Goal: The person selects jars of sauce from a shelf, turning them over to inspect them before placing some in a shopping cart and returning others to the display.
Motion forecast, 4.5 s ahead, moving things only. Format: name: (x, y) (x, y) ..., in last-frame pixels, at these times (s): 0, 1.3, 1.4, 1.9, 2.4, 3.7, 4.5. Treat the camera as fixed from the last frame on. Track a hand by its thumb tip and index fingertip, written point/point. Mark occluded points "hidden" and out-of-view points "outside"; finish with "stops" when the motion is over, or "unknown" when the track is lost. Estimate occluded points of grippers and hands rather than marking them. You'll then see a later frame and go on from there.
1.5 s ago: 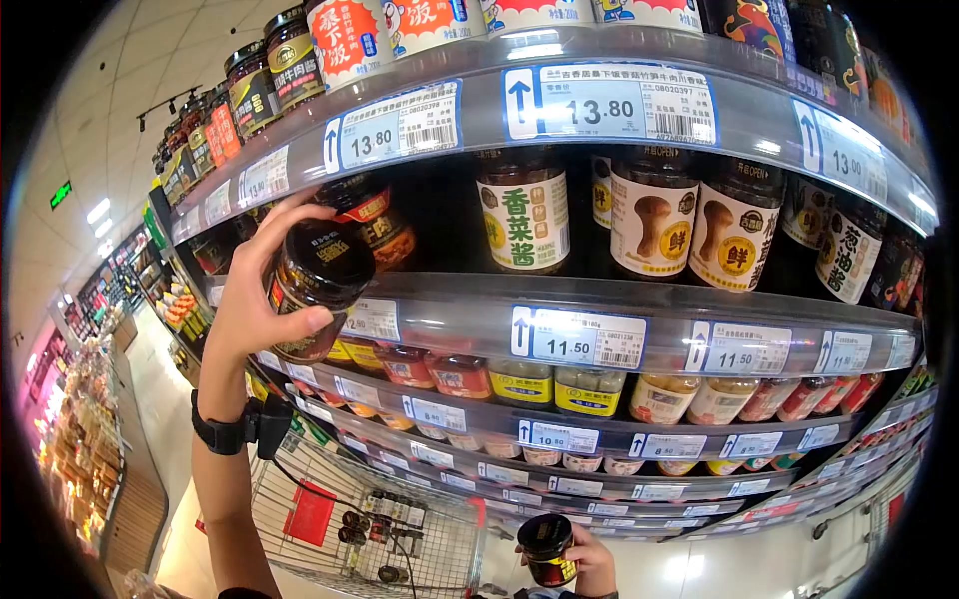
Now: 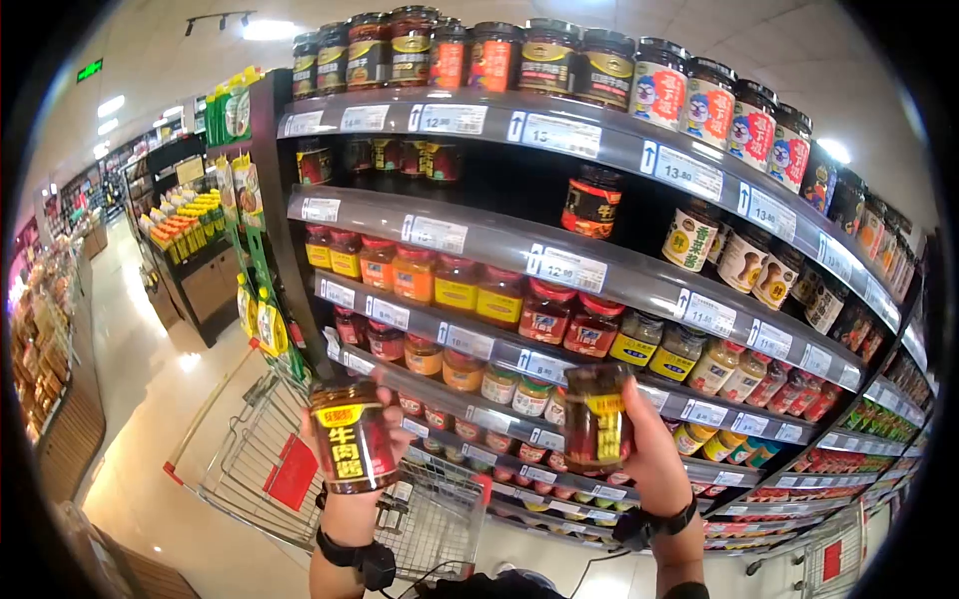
dark beef sauce jar with yellow lettering: (352, 437) (245, 542) (245, 547) (250, 547) (279, 510) (352, 163) hidden
dark beef sauce jar with yellow lettering: (598, 418) (414, 173) (418, 169) (441, 168) stops
left hand: (298, 405)/(375, 370) (209, 537)/(228, 501) (210, 543)/(230, 507) (219, 552)/(239, 519) (235, 495)/(268, 470) (349, 146)/(351, 145) (354, 167)/(348, 136)
right hand: (625, 385)/(593, 381) (413, 135)/(417, 135) (424, 135)/(423, 139) (430, 144)/(456, 128) (351, 256)/(352, 204) (482, 254)/(492, 194) unknown

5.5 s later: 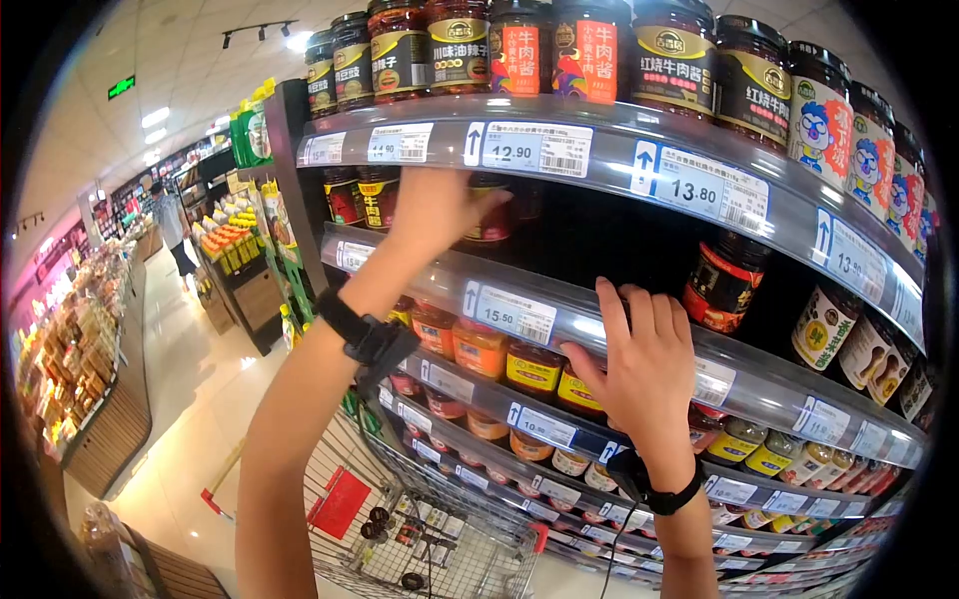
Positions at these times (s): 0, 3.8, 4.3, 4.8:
dark beef sauce jar with yellow lettering: (489, 213) (552, 199) (533, 205) (517, 210)

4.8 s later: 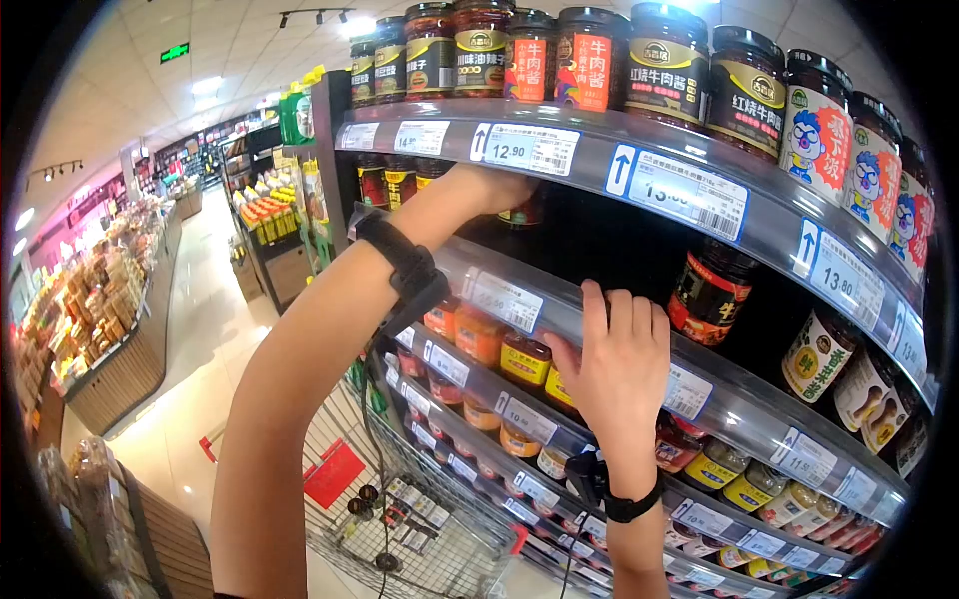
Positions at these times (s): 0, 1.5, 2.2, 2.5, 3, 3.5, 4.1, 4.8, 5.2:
dark beef sauce jar with yellow lettering: (521, 207) hidden hidden hidden hidden (485, 205) stops
sauce jar with red and black label: hidden (392, 513) (392, 513) (388, 515) (379, 543) (443, 574) (570, 345) (650, 265) (666, 264)
left hand: (527, 171)/(536, 158) (327, 497)/(327, 492) (310, 546)/(295, 538) (309, 547)/(296, 538) (311, 543)/(304, 539) (394, 538)/(406, 511) (559, 308)/(584, 301) (678, 243)/(678, 212) (692, 216)/(684, 214)
right hand: (563, 333)/(595, 287) (583, 323)/(595, 280) (403, 526)/(414, 516) (385, 511)/(385, 504) (387, 549)/(383, 532) (422, 589)/(437, 536) (675, 434)/(698, 402) (727, 346)/(780, 280) (752, 312)/(764, 261)

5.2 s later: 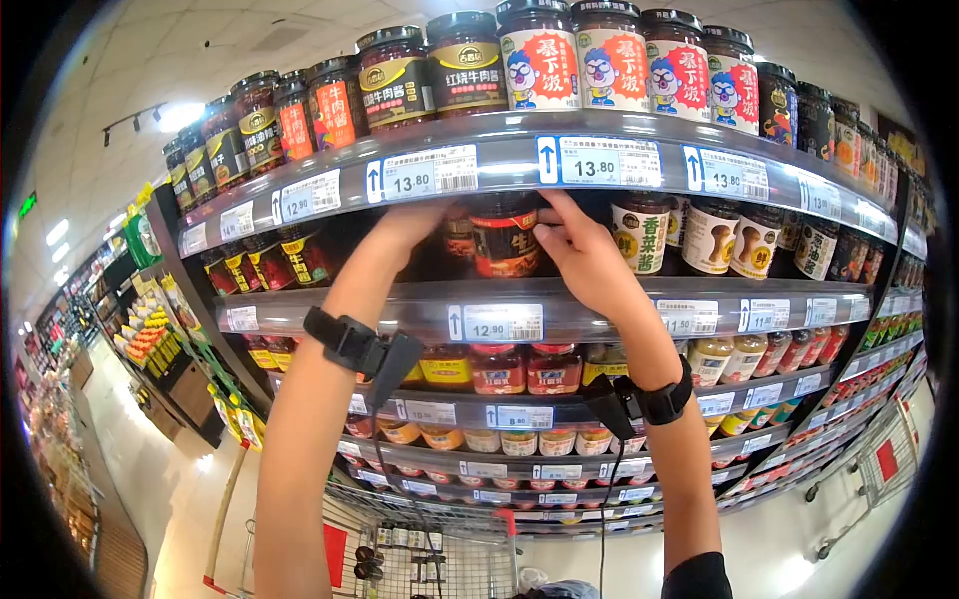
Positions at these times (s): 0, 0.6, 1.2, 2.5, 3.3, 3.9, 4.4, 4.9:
dark beef sauce jar with yellow lettering: outside outside outside (376, 573) (370, 551) (452, 432) (385, 269) (386, 312)
left hand: (460, 184)/(459, 186) (457, 168)/(448, 162) (323, 541)/(296, 529) outside (345, 554)/(364, 531) (436, 443)/(433, 400) (363, 250)/(377, 241) (351, 285)/(378, 286)
right hand: (538, 232)/(534, 187) (539, 249)/(517, 192) (406, 487)/(385, 478) (374, 574)/(363, 552) (377, 555)/(376, 520) (475, 430)/(476, 381) (564, 362)/(553, 340) (553, 357)/(545, 336)

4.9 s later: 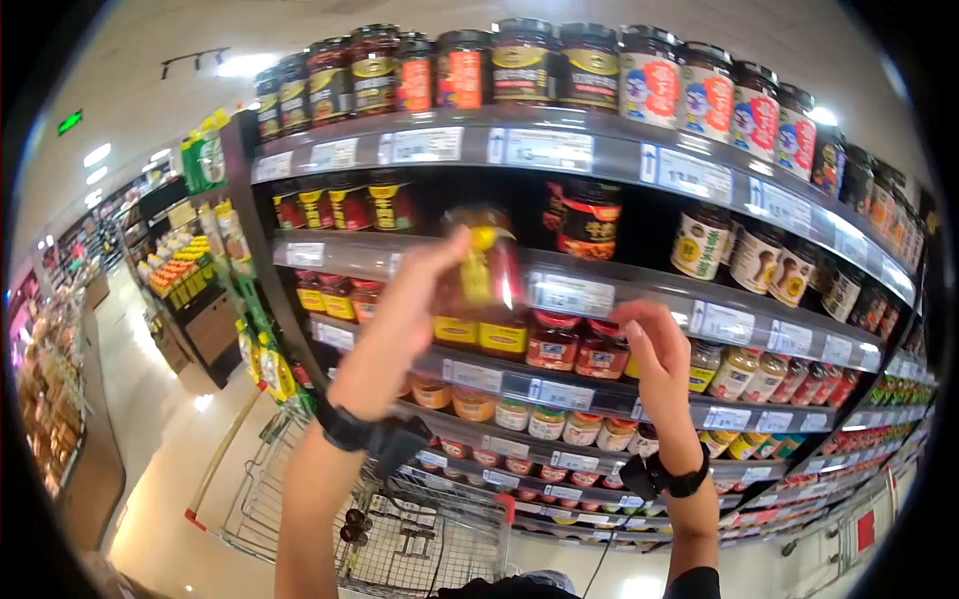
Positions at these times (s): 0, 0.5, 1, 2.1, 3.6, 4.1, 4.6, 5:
dark beef sauce jar with yellow lettering: (482, 262) (458, 332) (422, 206) (459, 235) (409, 446) (475, 462) (473, 469) (404, 336)
left hand: (462, 229)/(478, 239) (474, 327)/(466, 287) (370, 396)/(381, 377) (339, 470)/(358, 455) (425, 503)/(397, 478) (473, 520)/(456, 492) (473, 521)/(446, 487) (380, 504)/(375, 487)
right hand: (625, 328)/(620, 309) (468, 318)/(486, 262) (451, 159)/(452, 166) (506, 211)/(505, 194) (439, 389)/(382, 389) (512, 418)/(454, 412) (507, 426)/(455, 421) (416, 277)/(410, 279)

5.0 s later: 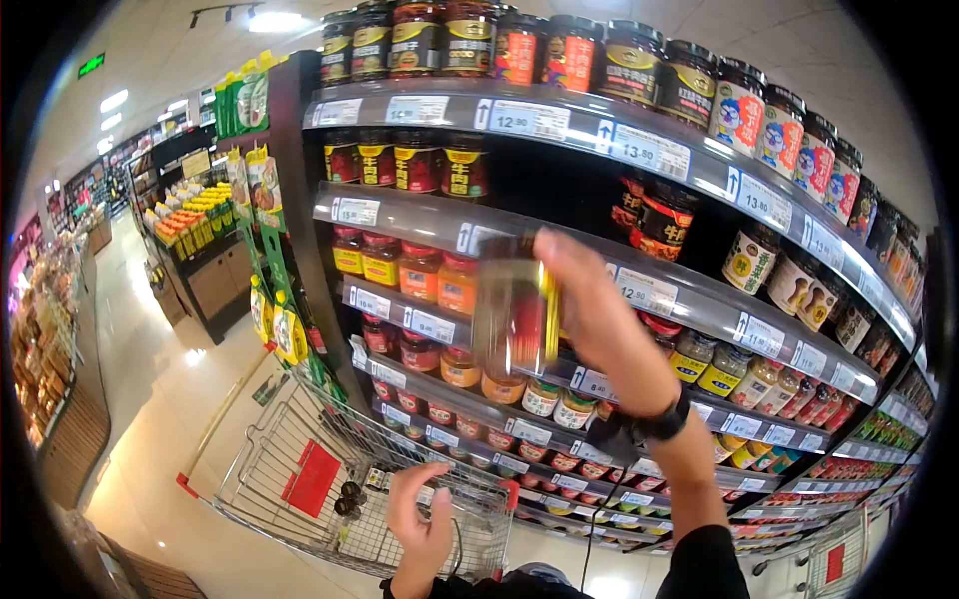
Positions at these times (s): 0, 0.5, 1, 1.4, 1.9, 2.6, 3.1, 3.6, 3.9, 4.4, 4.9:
dark beef sauce jar with yellow lettering: (465, 169) (465, 169) (465, 169) (456, 168) (449, 183) (416, 422) (439, 417) (462, 443) (458, 442) (452, 187) (473, 172)
dark beef sauce jar with yellow lettering: (515, 310) (531, 168) (542, 186) (553, 185) stops
left hand: (441, 487)/(436, 469) (384, 500)/(389, 488) (388, 491)/(393, 481) (394, 494)/(396, 480) (407, 495)/(412, 484) (445, 483)/(405, 456) (464, 481)/(443, 459) (474, 502)/(456, 469) (464, 503)/(450, 469) (368, 488)/(367, 476) (352, 505)/(354, 497)
right hand: (537, 250)/(514, 251) (553, 135)/(560, 132) (526, 165)/(567, 142) (442, 159)/(475, 132) (457, 211)/(444, 176) (446, 381)/(389, 351) (469, 381)/(415, 349) (492, 424)/(441, 376) (479, 441)/(426, 373) (456, 209)/(438, 156) (451, 156)/(479, 125)

